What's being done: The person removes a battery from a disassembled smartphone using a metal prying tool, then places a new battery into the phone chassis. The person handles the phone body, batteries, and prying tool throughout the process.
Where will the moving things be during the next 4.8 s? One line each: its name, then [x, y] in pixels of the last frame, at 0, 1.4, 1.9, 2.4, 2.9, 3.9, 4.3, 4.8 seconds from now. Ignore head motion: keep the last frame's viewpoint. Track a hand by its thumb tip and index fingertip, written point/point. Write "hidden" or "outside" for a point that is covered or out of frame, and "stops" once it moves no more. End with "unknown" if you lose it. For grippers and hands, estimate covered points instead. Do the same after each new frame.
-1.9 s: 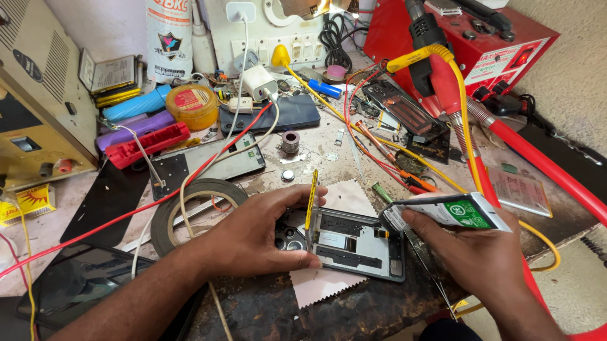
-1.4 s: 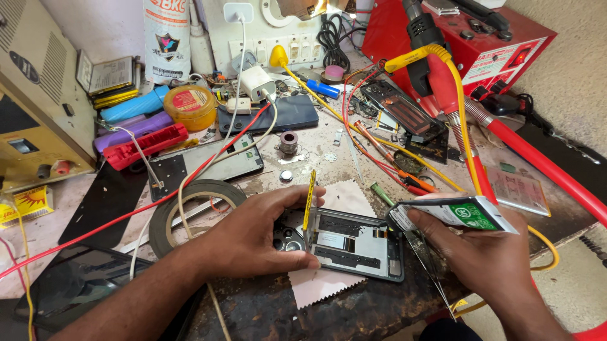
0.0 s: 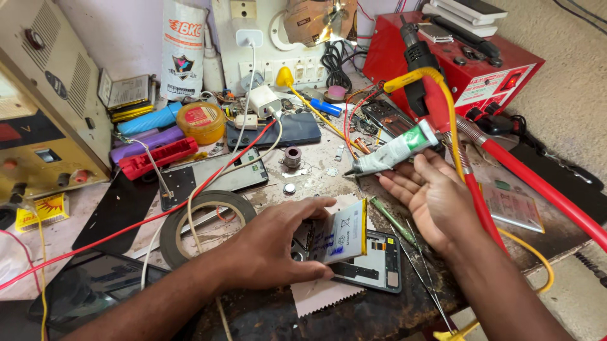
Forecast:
white phone battery with yellow edge: [341, 233] [346, 258] [342, 243] [337, 225] [340, 225] [344, 238] [342, 242] [339, 245]
green and white glue tube: [396, 152] [403, 199] stops
opened black smartphone chassis: [353, 258] [348, 284] [345, 266] stops
left hand: [326, 277]/[331, 199] [307, 274]/[362, 185] [289, 274]/[282, 220] [316, 257]/[311, 242] [324, 247]/[320, 228] [317, 257]/[315, 234] [316, 259]/[318, 239] [315, 262]/[316, 240]
right hand: [421, 154]/[408, 147] [373, 281]/[362, 238] [375, 243]/[369, 220] [352, 224]/[349, 204] [346, 222]/[339, 209] [353, 237]/[340, 224] [358, 246]/[336, 215] [361, 247]/[339, 232]

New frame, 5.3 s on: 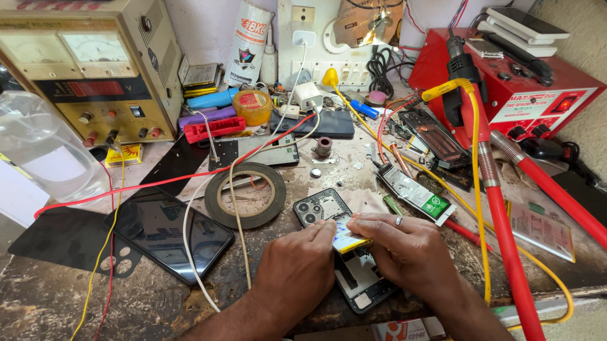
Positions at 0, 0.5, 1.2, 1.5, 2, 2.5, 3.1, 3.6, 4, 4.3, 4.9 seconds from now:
white phone battery with yellow edge: [350, 237] [359, 234] [359, 238] [359, 237] [359, 229] [359, 233] [360, 233] [361, 231] [353, 241] [355, 243] [358, 228]
left hand: [326, 247]/[330, 224] [325, 248]/[330, 226] [327, 247]/[321, 240] [324, 245]/[318, 240] [322, 239]/[321, 236] [325, 243]/[321, 242] [323, 245]/[322, 244] [327, 243]/[320, 244] [329, 249]/[320, 221] [321, 260]/[312, 218] [338, 249]/[337, 223]
right hand: [373, 240]/[354, 222] [369, 249]/[363, 202] [385, 238]/[375, 219] [377, 246]/[356, 211] [365, 235]/[350, 210] [363, 231]/[353, 214] [364, 233]/[353, 215] [383, 232]/[367, 196] [390, 264]/[391, 245] [393, 260]/[396, 242] [378, 232]/[380, 210]

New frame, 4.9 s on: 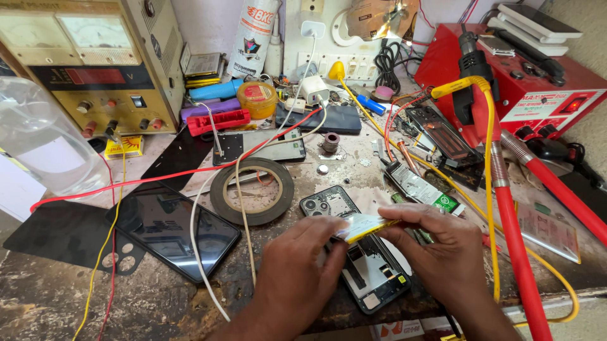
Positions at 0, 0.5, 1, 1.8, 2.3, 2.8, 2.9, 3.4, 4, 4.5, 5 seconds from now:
white phone battery with yellow edge: [364, 226] [371, 230] [368, 230] [359, 253] [360, 254] [362, 257] [360, 257] [361, 252] [359, 252] [359, 255] [367, 257]
left hand: [344, 247]/[344, 221] [352, 245]/[360, 222] [346, 248]/[358, 223] [321, 256]/[320, 175] [330, 266]/[324, 188] [321, 283]/[328, 249] [319, 286]/[324, 254] [327, 304]/[331, 247] [335, 319]/[341, 250] [316, 277]/[317, 255] [324, 296]/[313, 268]
right hand: [384, 231]/[387, 208] [380, 231]/[373, 211] [381, 228]/[375, 213] [403, 284]/[382, 259] [409, 285]/[380, 261] [365, 326]/[374, 284] [355, 332]/[371, 290] [363, 315]/[365, 287] [355, 329]/[359, 290] [346, 284]/[370, 236] [361, 287]/[382, 233]

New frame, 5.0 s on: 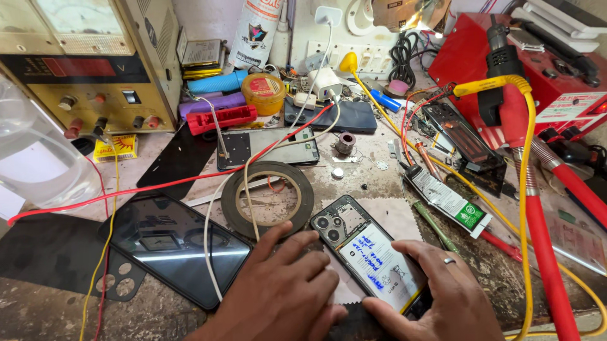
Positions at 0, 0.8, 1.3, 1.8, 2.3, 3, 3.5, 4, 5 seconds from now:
white phone battery with yellow edge: [382, 267] [387, 273] [388, 274] [393, 282] [374, 271] [371, 266] [366, 268] [369, 266] [380, 260]
opened black smartphone chassis: [375, 260] [375, 264] [375, 266] [382, 271] [370, 267] [365, 261] [362, 263] [365, 262] [373, 256]
left hand: [339, 311]/[326, 280] [372, 324]/[358, 276] [372, 323]/[356, 280] [367, 284]/[380, 263] [346, 298]/[350, 228] [368, 293]/[357, 233] [363, 287]/[347, 224] [345, 301]/[328, 237] [370, 325]/[343, 263]
right hand: [375, 299]/[398, 241] [394, 186]/[397, 185] [389, 177]/[393, 172] [455, 301]/[460, 287] [409, 321]/[391, 289] [402, 324]/[387, 291] [391, 314]/[379, 281] [383, 324]/[375, 288] [411, 320]/[392, 289]

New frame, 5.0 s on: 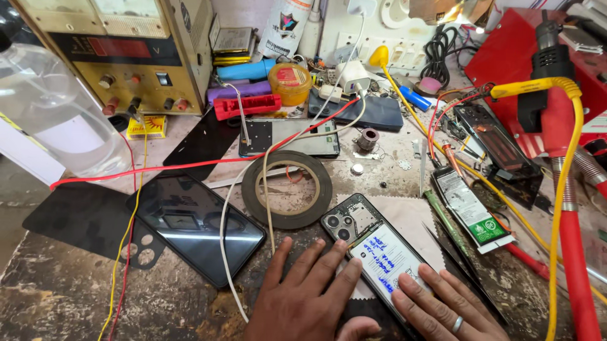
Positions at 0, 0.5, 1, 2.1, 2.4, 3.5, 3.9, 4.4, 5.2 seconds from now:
white phone battery with yellow edge: [391, 261] [400, 273] [395, 268] [396, 267] [392, 274] [404, 263] stops
green and white glue tube: [471, 209] [471, 209] [471, 209] [471, 209] [471, 209] [455, 189] [468, 207] [515, 202] [483, 211]
opened black smartphone chassis: [384, 257] [384, 265] [384, 260] [382, 259] [385, 268] [393, 258] stops
left hand: [374, 324]/[353, 260] [389, 340]/[372, 261] [387, 332]/[376, 266] [372, 309]/[376, 263] [361, 295]/[378, 217] [373, 280]/[378, 237] [366, 189]/[364, 162] [389, 201]/[384, 202] [389, 209]/[372, 179]
right hand: [418, 325]/[401, 292] outside/[437, 292] [402, 334]/[409, 298] [393, 338]/[397, 306] [384, 334]/[413, 277] [468, 206]/[477, 178] [465, 221]/[482, 191] [543, 219]/[513, 201] [557, 205]/[492, 180]

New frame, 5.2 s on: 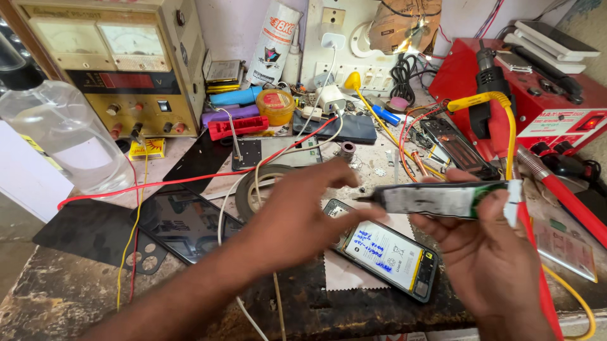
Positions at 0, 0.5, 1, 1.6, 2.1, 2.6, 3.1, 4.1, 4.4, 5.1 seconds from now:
green and white glue tube: [444, 201] [424, 178] [422, 179] [433, 178] [439, 189] [454, 218] [474, 203] [383, 194] [382, 197] [389, 188]
left hand: [366, 205]/[351, 182] [390, 219]/[390, 173] [381, 219]/[377, 158] [348, 240]/[337, 214] [364, 220]/[357, 206] [343, 205]/[341, 225] [320, 195]/[308, 208] [406, 291]/[399, 267] [407, 296]/[402, 268] [407, 296]/[403, 269]
right hand: [506, 194]/[455, 179] [474, 165]/[441, 165] [434, 167]/[413, 166] [460, 159]/[430, 166] [445, 188]/[430, 176] [440, 224]/[430, 201] [487, 209]/[472, 196] [363, 210]/[367, 210] [363, 211]/[364, 208] [367, 197]/[371, 197]

